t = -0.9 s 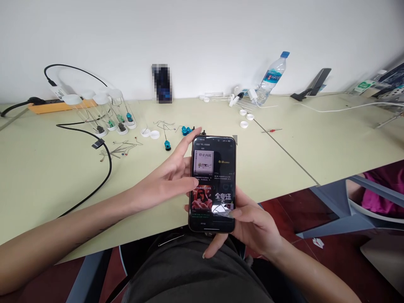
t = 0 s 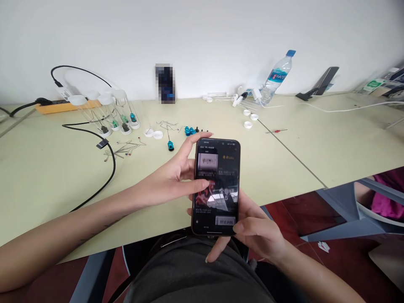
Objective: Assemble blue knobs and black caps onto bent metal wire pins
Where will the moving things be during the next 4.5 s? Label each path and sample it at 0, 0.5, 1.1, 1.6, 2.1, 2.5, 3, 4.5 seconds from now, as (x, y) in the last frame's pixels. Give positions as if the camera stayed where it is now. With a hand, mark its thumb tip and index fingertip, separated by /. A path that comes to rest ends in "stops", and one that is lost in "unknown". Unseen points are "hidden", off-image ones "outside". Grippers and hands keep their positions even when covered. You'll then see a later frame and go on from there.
black smartphone: (216, 187) (216, 188) (207, 194) (202, 197) (203, 196) (203, 197) (208, 194) (208, 197)
left hand: (215, 183)/(212, 136) (214, 186)/(213, 137) (204, 164)/(207, 155) (210, 166)/(193, 166) (201, 158)/(191, 166) (204, 158)/(191, 167) (189, 149)/(205, 154) (191, 149)/(205, 154)
right hand: (234, 232)/(213, 177) (234, 233)/(213, 179) (227, 239)/(207, 182) (220, 239)/(205, 184) (221, 240)/(205, 185) (220, 239)/(205, 185) (228, 240)/(207, 185) (228, 242)/(211, 180)

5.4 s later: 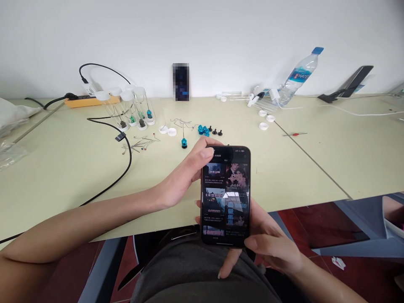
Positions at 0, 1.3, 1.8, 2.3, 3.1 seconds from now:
left hand: (215, 145)/(225, 153) (235, 176)/(224, 153) (225, 158)/(224, 152) (226, 159)/(224, 151) (234, 191)/(226, 151)
right hand: (246, 244)/(226, 180) (243, 243)/(226, 179) (240, 230)/(227, 178) (242, 236)/(226, 178) (238, 215)/(224, 179)

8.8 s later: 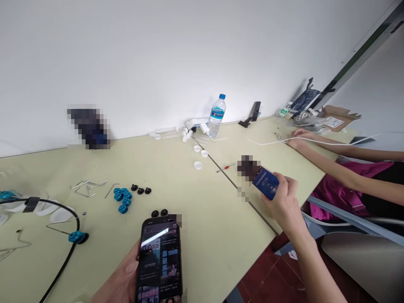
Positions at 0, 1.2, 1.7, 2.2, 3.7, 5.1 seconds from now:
black smartphone: (160, 265) (152, 285) (149, 282) (145, 272) stops
pink-cased smartphone with plush charm: (260, 176) hidden (216, 149) (210, 149) (207, 157) (207, 157)
left hand: (134, 252)/(154, 228) (132, 260)/(154, 228) (129, 262)/(154, 230) (126, 253)/(149, 233) (136, 292)/(149, 236) (135, 287)/(149, 236)

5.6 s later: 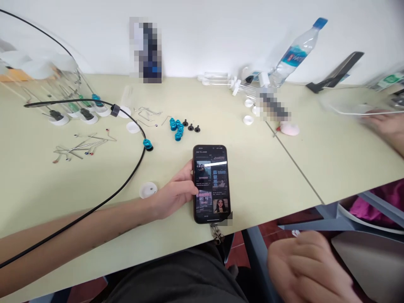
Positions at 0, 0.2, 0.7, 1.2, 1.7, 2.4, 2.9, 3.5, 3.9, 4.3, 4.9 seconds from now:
black smartphone: (211, 183) (211, 186) (211, 184) (211, 184) (211, 187) (211, 188) (214, 189) (214, 196) (216, 202) (216, 203) (213, 201)
left hand: (200, 195)/(212, 161) (202, 193)/(213, 161) (202, 192)/(212, 161) (200, 191)/(211, 162) (203, 192)/(214, 163) (210, 198)/(214, 164) (208, 198)/(215, 163) (209, 198)/(215, 164) (209, 201)/(215, 168) stops
right hand: (283, 270)/(271, 280) (247, 248)/(243, 255) (261, 208)/(253, 221) (254, 222)/(246, 215) (237, 232)/(224, 208) (236, 234)/(240, 189) (230, 227)/(238, 181) (225, 229)/(235, 186) (232, 227)/(241, 187) (232, 225)/(239, 187) (242, 218)/(247, 185)

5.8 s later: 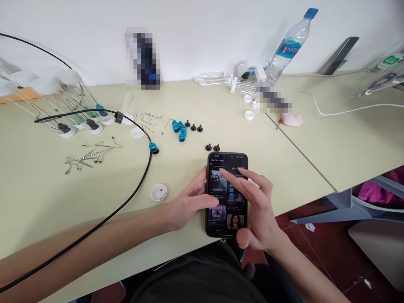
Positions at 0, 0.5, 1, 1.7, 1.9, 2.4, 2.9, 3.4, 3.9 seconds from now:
black smartphone: (227, 194) (224, 203) (218, 201) stops
left hand: (222, 201)/(228, 165) (216, 175)/(225, 171) (207, 165)/(219, 167) stops
right hand: (236, 245)/(240, 177) (275, 240)/(278, 193) (268, 240)/(249, 190) (238, 241)/(223, 189) (241, 243)/(227, 193) (252, 216)/(247, 176) (236, 233)/(228, 187) (250, 225)/(245, 179) (239, 235)/(231, 185)

